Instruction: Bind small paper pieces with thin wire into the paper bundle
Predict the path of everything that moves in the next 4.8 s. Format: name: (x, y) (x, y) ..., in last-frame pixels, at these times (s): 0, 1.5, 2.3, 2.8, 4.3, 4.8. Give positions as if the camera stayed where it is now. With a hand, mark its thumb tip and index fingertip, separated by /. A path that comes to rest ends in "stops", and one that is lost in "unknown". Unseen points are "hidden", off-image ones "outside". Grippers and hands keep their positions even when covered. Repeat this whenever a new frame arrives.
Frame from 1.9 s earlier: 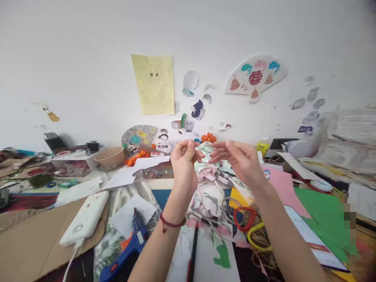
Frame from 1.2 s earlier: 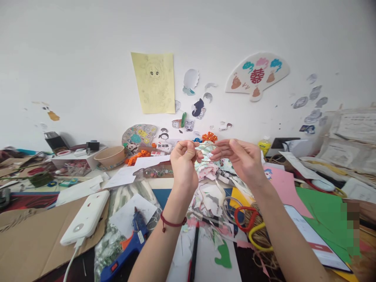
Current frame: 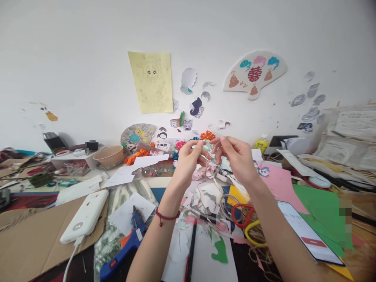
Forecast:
thin brown wire-like twine: (210, 144) (210, 153) (209, 148) (210, 147) (214, 148) (215, 149)
left hand: (207, 139)/(208, 145) (213, 155)/(212, 157) (209, 143)/(208, 152) (207, 143)/(206, 151) (213, 148)/(213, 162) (213, 148)/(213, 161)
right hand: (222, 137)/(211, 143) (212, 153)/(211, 157) (211, 153)/(210, 156) (210, 150)/(214, 161) (218, 141)/(217, 148) (221, 141)/(221, 147)

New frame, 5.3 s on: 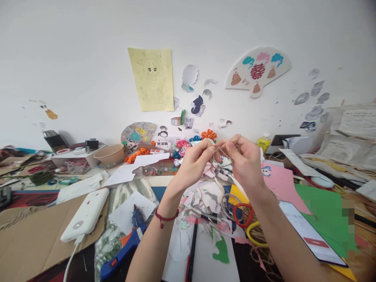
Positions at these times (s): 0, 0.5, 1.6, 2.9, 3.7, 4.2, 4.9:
thin brown wire-like twine: (219, 148) (217, 150) (214, 154) (214, 149) (215, 157) (209, 148) (205, 147)
left hand: (215, 147)/(215, 162) (214, 148)/(212, 160) (215, 152)/(213, 156) (212, 144)/(208, 150) (219, 162)/(223, 162) (199, 139)/(201, 144) (204, 145)/(203, 154)
right hand: (224, 140)/(227, 148) (220, 139)/(213, 147) (208, 158)/(210, 161) (227, 147)/(230, 150) (224, 144)/(222, 151) (225, 141)/(230, 150) (215, 148)/(209, 138)

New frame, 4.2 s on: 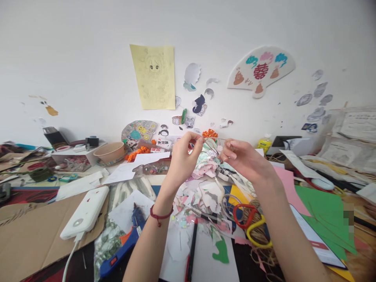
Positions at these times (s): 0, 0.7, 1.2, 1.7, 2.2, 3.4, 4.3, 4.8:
left hand: (202, 139)/(203, 144) (207, 145)/(205, 153) (213, 152)/(209, 159) (211, 151)/(205, 160) (211, 145)/(209, 149) (220, 141)/(215, 139) (216, 148)/(214, 150) (211, 149)/(210, 151)
right hand: (228, 141)/(233, 150) (218, 147)/(212, 138) (212, 153)/(212, 151) (210, 159)/(213, 160) (211, 154)/(213, 154) (215, 150)/(214, 149) (214, 148)/(215, 148) (215, 152)/(210, 152)

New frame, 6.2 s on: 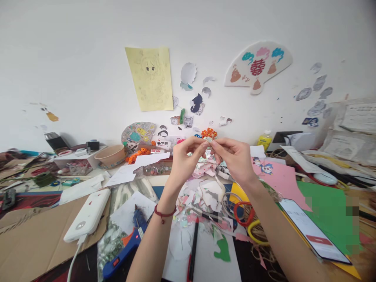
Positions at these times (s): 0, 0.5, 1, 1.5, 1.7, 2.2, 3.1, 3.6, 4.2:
thin brown wire-like twine: (210, 143) (213, 146) (213, 144) (214, 145) (214, 147) (217, 146) (216, 150) (213, 152) (214, 148)
left hand: (210, 144)/(209, 146) (217, 149)/(209, 150) (218, 147)/(214, 152) (214, 145)/(211, 150) (214, 147)/(212, 150) (216, 148)/(217, 149) (213, 153)/(215, 152) (210, 154)/(211, 154) (212, 150)/(210, 152)
right hand: (212, 143)/(210, 147) (214, 143)/(212, 148) (214, 142)/(209, 144) (214, 145)/(213, 146) (215, 149)/(214, 148) (217, 147)/(218, 147) (214, 154)/(212, 154) (211, 154)/(212, 156) (212, 149)/(210, 151)

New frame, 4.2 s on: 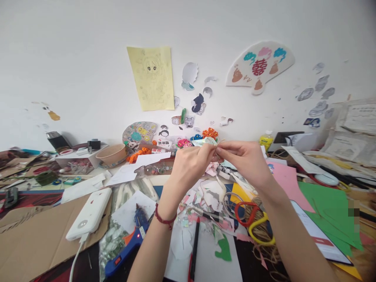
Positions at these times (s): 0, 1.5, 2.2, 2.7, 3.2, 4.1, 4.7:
thin brown wire-like twine: (216, 148) (217, 147) (218, 143) (223, 144) (223, 146) (219, 149) (216, 151)
left hand: (214, 150)/(211, 152) (208, 150)/(210, 151) (211, 141)/(213, 141) (225, 145)/(222, 145) (225, 146)/(222, 149) (221, 150)/(211, 156) (214, 146)/(203, 153)
right hand: (214, 149)/(212, 151) (219, 143)/(222, 148) (229, 138)/(230, 142) (224, 141)/(225, 144) (230, 140)/(229, 145) (226, 144)/(223, 147) (224, 145)/(224, 150)

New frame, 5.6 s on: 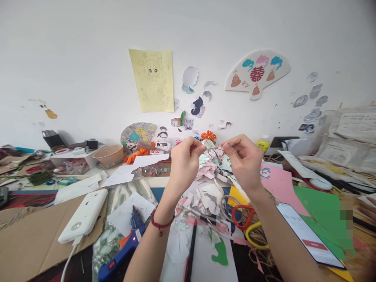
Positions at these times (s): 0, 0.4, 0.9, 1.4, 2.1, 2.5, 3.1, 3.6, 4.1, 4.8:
left hand: (205, 146)/(203, 152) (208, 140)/(205, 149) (212, 141)/(211, 148) (209, 139)/(207, 147) (219, 150)/(215, 143) (216, 144)/(214, 146) (213, 149)/(214, 152) (209, 149)/(214, 152) (209, 152)/(211, 158) (212, 152)/(210, 146)
right hand: (224, 143)/(225, 148) (218, 144)/(218, 146) (213, 147)/(211, 147) (213, 152)/(212, 152) (215, 149)/(214, 151) (218, 147)/(215, 150) (217, 147)/(213, 149) (213, 146)/(212, 149) (212, 150)/(209, 156) (214, 148)/(211, 152)

